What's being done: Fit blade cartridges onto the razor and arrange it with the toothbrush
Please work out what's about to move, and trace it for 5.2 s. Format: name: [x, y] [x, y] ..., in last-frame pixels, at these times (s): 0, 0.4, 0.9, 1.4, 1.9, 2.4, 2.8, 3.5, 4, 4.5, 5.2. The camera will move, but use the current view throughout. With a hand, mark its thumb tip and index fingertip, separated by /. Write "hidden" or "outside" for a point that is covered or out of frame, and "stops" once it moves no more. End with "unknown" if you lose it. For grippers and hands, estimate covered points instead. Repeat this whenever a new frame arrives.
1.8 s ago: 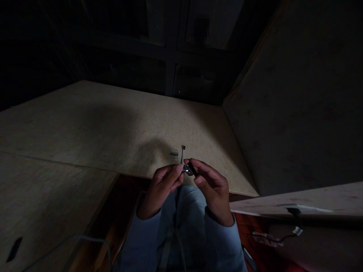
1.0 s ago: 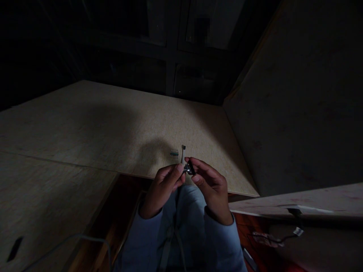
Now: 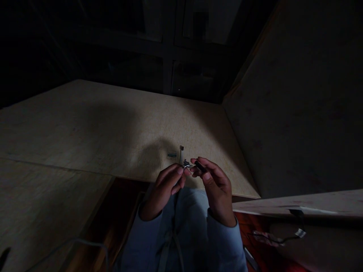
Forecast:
silver and blue razor handle: [182, 168] [184, 159] [181, 156] [179, 155] [180, 155] [177, 157] [179, 161] [190, 161] [173, 154] [182, 157] [170, 156]
dark blade cartridge: [200, 166] [207, 160] [203, 160] [199, 160] [197, 158] [198, 158] [200, 158] [204, 158] [206, 161] [201, 162] [205, 162]
left hand: [183, 166]/[190, 176] [185, 161]/[190, 163] [184, 160]/[188, 165] [182, 159]/[186, 165] [183, 159]/[186, 167] [180, 159]/[180, 160] [184, 161]/[184, 167] [189, 160]/[190, 169] [173, 159]/[171, 158] [182, 164]/[182, 162] [170, 162]/[169, 160]
right hand: [203, 173]/[200, 160] [210, 162]/[207, 158] [206, 160]/[203, 158] [202, 161]/[199, 157] [200, 162]/[197, 156] [200, 162]/[198, 156] [204, 159]/[200, 155] [204, 162]/[205, 158] [207, 164]/[207, 157] [202, 165]/[201, 158] [206, 163]/[204, 158]

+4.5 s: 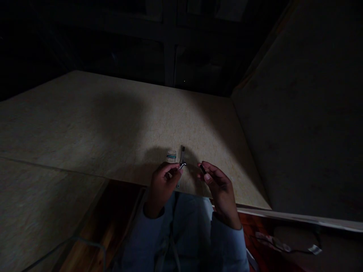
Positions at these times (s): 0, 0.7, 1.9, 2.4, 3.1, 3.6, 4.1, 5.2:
silver and blue razor handle: [179, 168] [165, 163] [155, 160] [153, 166] stops
dark blade cartridge: [203, 169] [209, 169] [212, 165] [210, 165] [219, 168] [216, 170] [213, 171] [216, 174]
white toothbrush: [181, 160] [181, 160] [181, 160] [181, 160] [186, 171] [206, 197] [203, 188] [195, 189]
left hand: [181, 170]/[182, 167] [168, 166]/[167, 163] [160, 161]/[159, 158] [169, 162]/[165, 156] [179, 176]/[181, 163] [192, 186]/[196, 175] [196, 182]/[197, 183] [195, 186]/[199, 192]
right hand: [205, 173]/[203, 164] [210, 172]/[208, 163] [217, 168]/[213, 161] [214, 169]/[211, 162] [224, 171]/[220, 165] [220, 175]/[216, 164] [214, 176]/[213, 163] [219, 180]/[213, 165]

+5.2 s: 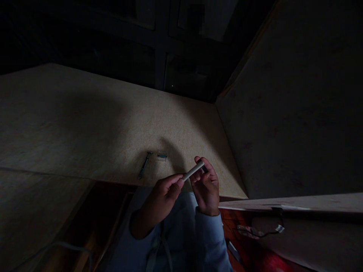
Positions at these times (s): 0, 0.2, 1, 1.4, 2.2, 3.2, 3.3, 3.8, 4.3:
dark blade cartridge: [203, 167] [202, 167] [189, 170] [185, 171] [180, 177] [193, 171] [192, 171] [192, 172] [196, 168]
white toothbrush: [188, 175] [186, 172] [175, 166] [173, 168] [171, 167] [181, 174] [180, 173] [181, 179] [184, 182]
left hand: [186, 178]/[189, 185] [184, 178]/[188, 179] [186, 170]/[183, 177] [185, 171]/[178, 181] [179, 171]/[176, 179] [180, 172]/[178, 194] [179, 171]/[177, 192] [180, 176]/[175, 200] [184, 181]/[177, 204]
right hand: [206, 172]/[201, 160] [206, 172]/[201, 160] [185, 176]/[192, 163] [181, 175]/[183, 165] [177, 187]/[178, 168] [191, 178]/[191, 164] [190, 178]/[190, 164] [191, 179]/[190, 163] [195, 178]/[193, 163]

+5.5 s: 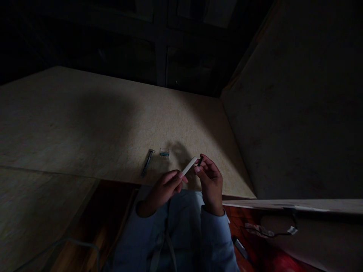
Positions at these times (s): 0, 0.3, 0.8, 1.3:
dark blade cartridge: [200, 162] [202, 161] [213, 160] [211, 161]
white toothbrush: [185, 172] [186, 172] [183, 167] [185, 158]
left hand: [185, 172]/[186, 183] [187, 172]/[187, 180] [183, 169]/[184, 172] [188, 160]/[187, 162]
right hand: [196, 168]/[202, 156] [199, 166]/[202, 156] [210, 164]/[213, 158] [208, 165]/[211, 159]

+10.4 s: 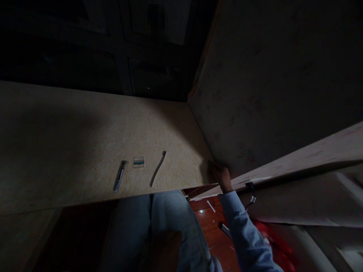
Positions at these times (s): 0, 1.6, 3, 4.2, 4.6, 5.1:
white toothbrush: [158, 168] [158, 168] [151, 172] [188, 169] [178, 170] [178, 170]
left hand: [183, 251]/[181, 244] outside/[183, 268] [123, 172]/[122, 170] [126, 172]/[125, 167] [123, 173]/[123, 169] [126, 174]/[124, 169]
right hand: [208, 165]/[207, 166] [210, 168]/[212, 166] [157, 166]/[161, 174] [200, 167]/[200, 171] [201, 170]/[202, 171] [178, 169]/[178, 167]

